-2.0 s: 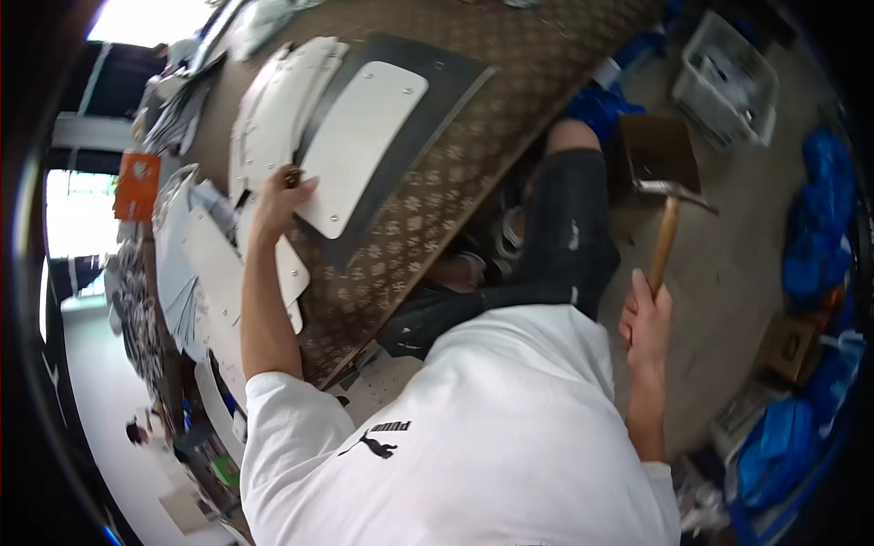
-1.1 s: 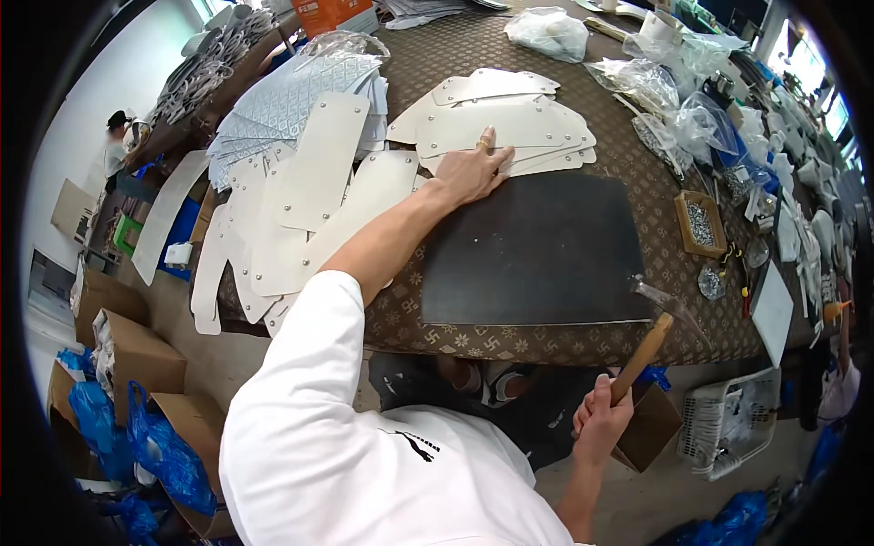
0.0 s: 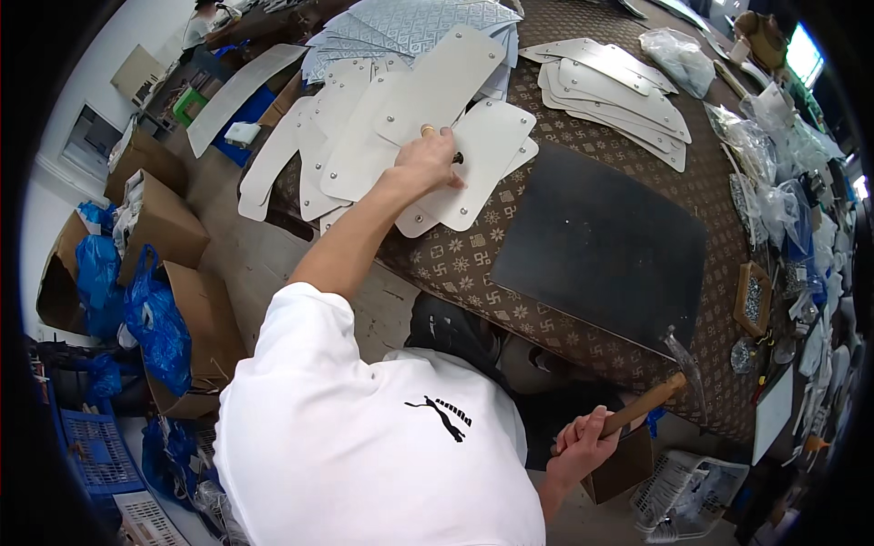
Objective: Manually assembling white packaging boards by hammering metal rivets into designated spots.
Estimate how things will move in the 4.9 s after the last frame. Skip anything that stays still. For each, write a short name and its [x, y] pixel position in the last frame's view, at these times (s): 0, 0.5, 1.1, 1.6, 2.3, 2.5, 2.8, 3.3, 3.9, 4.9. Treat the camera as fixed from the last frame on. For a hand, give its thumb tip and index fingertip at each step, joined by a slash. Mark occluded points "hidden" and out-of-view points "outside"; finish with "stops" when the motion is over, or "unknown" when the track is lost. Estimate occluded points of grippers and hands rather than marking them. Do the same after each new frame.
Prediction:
wooden-handled hammer: [653, 397] [679, 395] [689, 371] [802, 375] [690, 305] [805, 466] [669, 314] [752, 384] [726, 333] [715, 384]
metal rivet punch: [457, 158] [507, 114] [568, 171] [577, 200] [562, 239] [571, 245] [582, 244] [689, 264] [687, 269] [670, 251]
white riveted board: [478, 157] [554, 146] [611, 267] stops
left hand: [461, 180]/[440, 141] [517, 129]/[514, 111] [578, 181]/[581, 174] [578, 215]/[581, 204] [565, 251]/[570, 244] [571, 254]/[578, 250] [585, 254]/[591, 245] [693, 277]/[694, 268] [690, 269]/[693, 263] [682, 270]/[677, 270]
right hand: [607, 407]/[592, 426] [633, 405]/[622, 414] [644, 394]/[635, 407] [764, 320]/[735, 329] [634, 353]/[627, 366] [709, 382]/[701, 393] [626, 369]/[625, 385] [702, 414]/[688, 429] [692, 368]/[687, 386] [687, 405]/[672, 419]

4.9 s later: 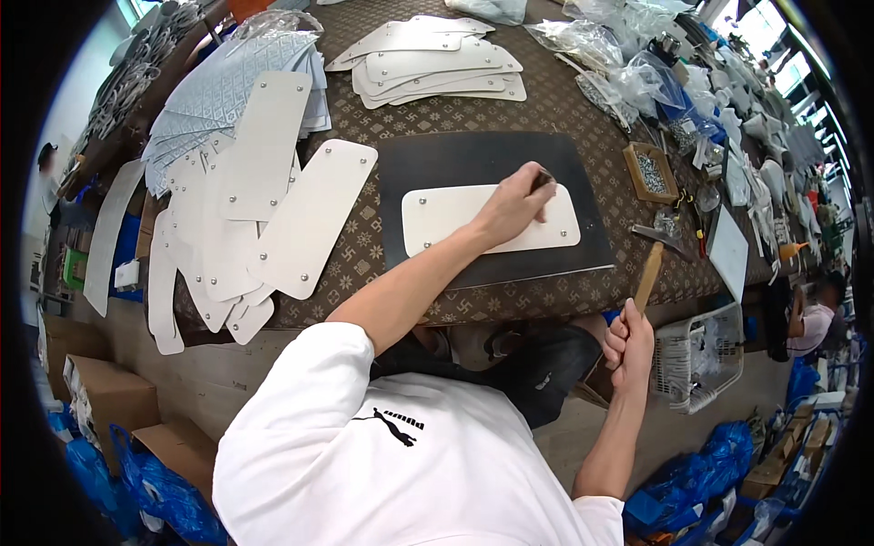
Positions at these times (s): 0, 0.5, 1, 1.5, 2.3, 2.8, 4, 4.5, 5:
wooden-handled hammer: [650, 270] [629, 298] [629, 291] [629, 291] [629, 291] [635, 273] [637, 279] [629, 267] [619, 239]
metal rivet punch: [541, 180] [427, 184] [414, 184] [428, 184] [419, 184] [363, 43] [318, 148] [475, 157] [387, 184]
white riveted board: [489, 218] [495, 219] [487, 211] [489, 217] [491, 215] [440, 50] [411, 49] [411, 49] hidden
white riveted board: [314, 216] [314, 216] [314, 216] [314, 216] [314, 216] [314, 216] [334, 212] [453, 233] [476, 232]
left hand: [561, 191]/[556, 194] [427, 223]/[430, 166] [426, 219]/[429, 167] [439, 225]/[435, 174] [423, 220]/[412, 183] [377, 54]/[352, 44] [331, 173]/[314, 154] [486, 165]/[472, 151] [396, 188]/[395, 178]
right hand: [635, 301]/[628, 319] [598, 365]/[600, 367] [503, 401]/[511, 387] [512, 387]/[520, 367] [535, 429]/[540, 408] [633, 292]/[655, 282] [636, 293]/[645, 282] [628, 291]/[628, 282] [602, 285]/[593, 284]

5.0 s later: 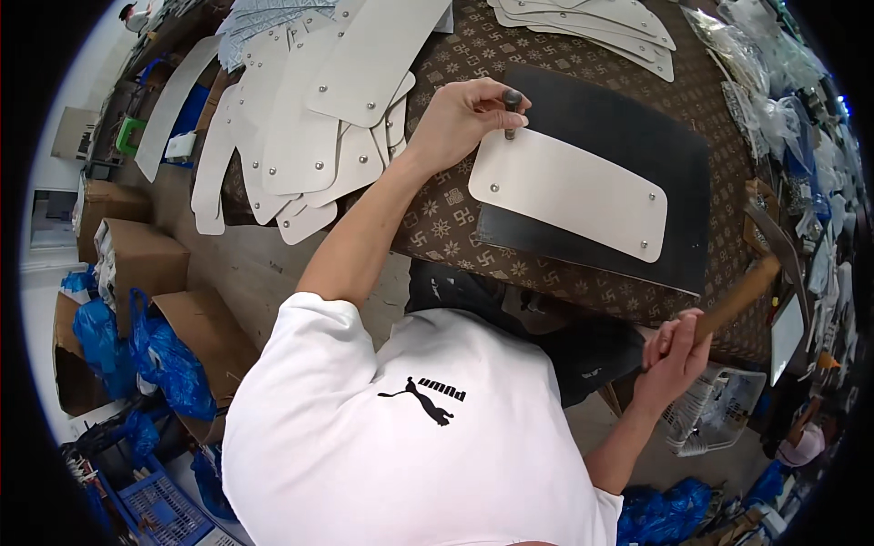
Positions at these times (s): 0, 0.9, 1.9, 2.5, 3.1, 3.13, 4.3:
wooden-handled hammer: [740, 293] [634, 150] [736, 276] [809, 349] [765, 347] [765, 350] [764, 263]
metal rivet punch: [511, 112] [543, 117] [569, 151] [681, 198] [682, 226] [680, 232] [531, 122]
left hand: [520, 120]/[521, 108] [546, 142]/[549, 129] [578, 168]/[580, 154] [682, 212]/[682, 201] [685, 240]/[689, 233] [683, 245]/[686, 238] [519, 163]/[524, 115]
right hand: [692, 317]/[683, 310] [647, 237]/[645, 248] [690, 335]/[682, 338] [751, 382]/[742, 376] [710, 384]/[701, 385] [710, 386]/[701, 387] [727, 272]/[713, 282]

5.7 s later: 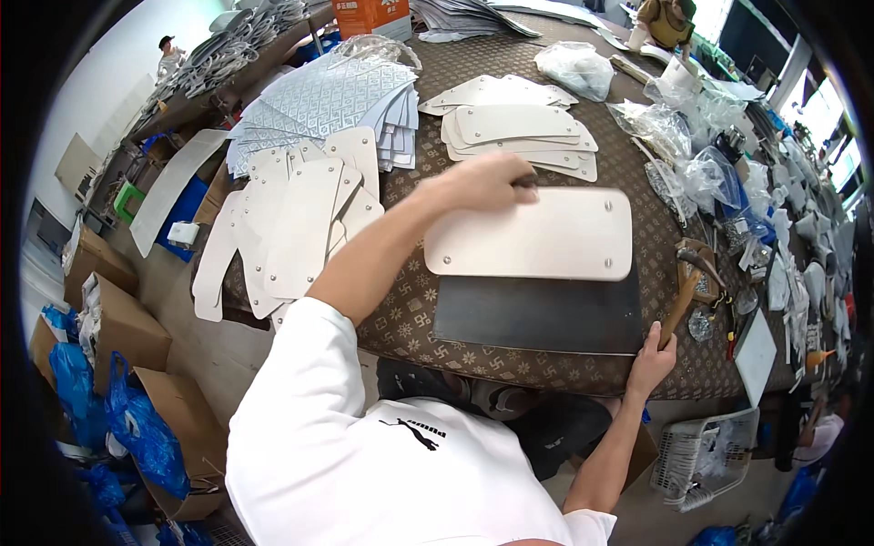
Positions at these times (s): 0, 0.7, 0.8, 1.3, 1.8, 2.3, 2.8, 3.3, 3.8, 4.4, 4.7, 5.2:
wooden-handled hammer: [681, 300] [651, 288] [624, 285] [787, 245] [643, 262] [646, 268] [721, 331] [819, 409] [709, 351] [650, 349] [682, 319] [681, 306]
metal rivet punch: [526, 180] [512, 205] [518, 211] [525, 211] [510, 235] [503, 249] [615, 255] [627, 271] [623, 291] [621, 304] [575, 239] [506, 208]
white riveted board: [530, 235] [552, 278] [552, 278] [552, 278] [552, 278] [552, 278] [552, 278] [552, 278] [552, 278] [552, 278] [552, 278] [551, 264]
left hand: [534, 199]/[519, 192] [519, 212]/[521, 204] [524, 216]/[526, 208] [526, 225]/[526, 218] [515, 243]/[517, 236] [504, 262]/[509, 255] [619, 262]/[620, 257] [629, 280]/[629, 274] [630, 300]/[628, 296] [622, 317]/[619, 312] [580, 258]/[579, 239] [498, 235]/[506, 210]
right hand: [661, 322]/[656, 334] [623, 334]/[614, 350] [604, 329]/[597, 348] [727, 249]/[694, 261] [617, 322]/[611, 342] [592, 312]/[592, 333] [683, 372]/[668, 390] [800, 404]/[783, 398] [678, 393]/[667, 408] [643, 402]/[638, 416] [655, 357]/[646, 374] [661, 328]/[653, 340]

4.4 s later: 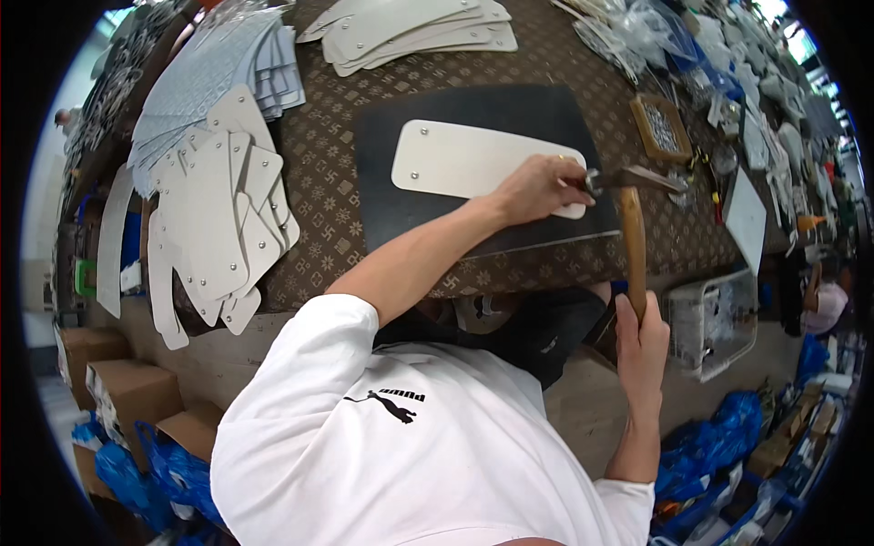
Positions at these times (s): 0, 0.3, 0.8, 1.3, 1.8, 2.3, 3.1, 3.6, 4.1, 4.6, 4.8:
wooden-handled hammer: [632, 235] [664, 193] [659, 175] [660, 176] [670, 175] [673, 177] [582, 161] [455, 147] [565, 131] [533, 186] [657, 171]
metal rivet punch: [584, 183] [510, 118] [422, 106] [221, 86] [196, 209] [412, 120] [392, 139] [402, 138] [393, 182] [406, 194] [451, 145]
white riveted board: [488, 165] [488, 165] [491, 154] [458, 41] stops
white riveted board: [209, 216] [209, 216] [209, 216] [209, 216] [214, 217] [450, 171] [468, 183] stops
left hand: [590, 199]/[585, 193] [521, 139]/[515, 117] [420, 139]/[423, 108] [241, 90]/[218, 90] [218, 213]/[193, 218] [427, 135]/[414, 127] [404, 144]/[406, 131] [411, 147]/[412, 139] [402, 192]/[406, 180] [408, 198]/[413, 185] [459, 154]/[465, 142]
right hand: [636, 300]/[634, 316] [640, 241]/[633, 262] [639, 204]/[633, 217] [638, 199]/[632, 215] [650, 199]/[640, 215] [648, 201]/[641, 216] [562, 223]/[555, 239] [495, 180]/[508, 197] [567, 214]/[567, 239] [532, 257]/[543, 279] [628, 242]/[622, 271]

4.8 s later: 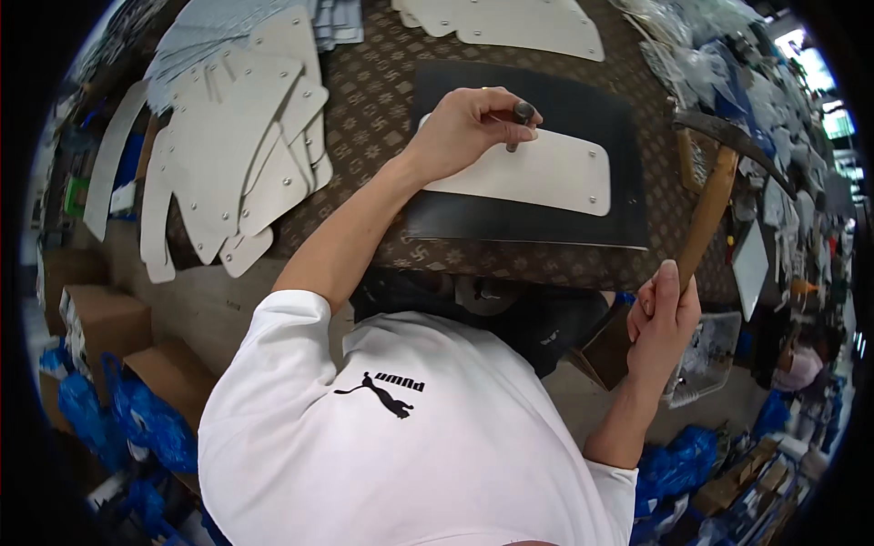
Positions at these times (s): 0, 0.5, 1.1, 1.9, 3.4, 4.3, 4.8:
wooden-handled hammer: [710, 205] [738, 240] [704, 226] [679, 241] [704, 210] [736, 259] [658, 206]
metal rivet punch: [519, 123] [606, 137] [609, 142] [609, 180] [207, 166] [490, 83] [476, 95]
white riveted board: [229, 150] [229, 150] [229, 150] [229, 150] [238, 129] [533, 165] [527, 165]
left hand: [525, 134]/[532, 124] [614, 149]/[614, 142] [618, 157]/[621, 151] [616, 196]/[610, 186] [231, 166]/[199, 171] [507, 93]/[500, 97] [486, 101]/[488, 90]
right hand: [671, 261]/[658, 286] [707, 286]/[690, 308] [673, 278]/[667, 295] [656, 300]/[650, 318] [673, 218]/[660, 219] [696, 275]/[679, 285] [622, 245]/[608, 255]

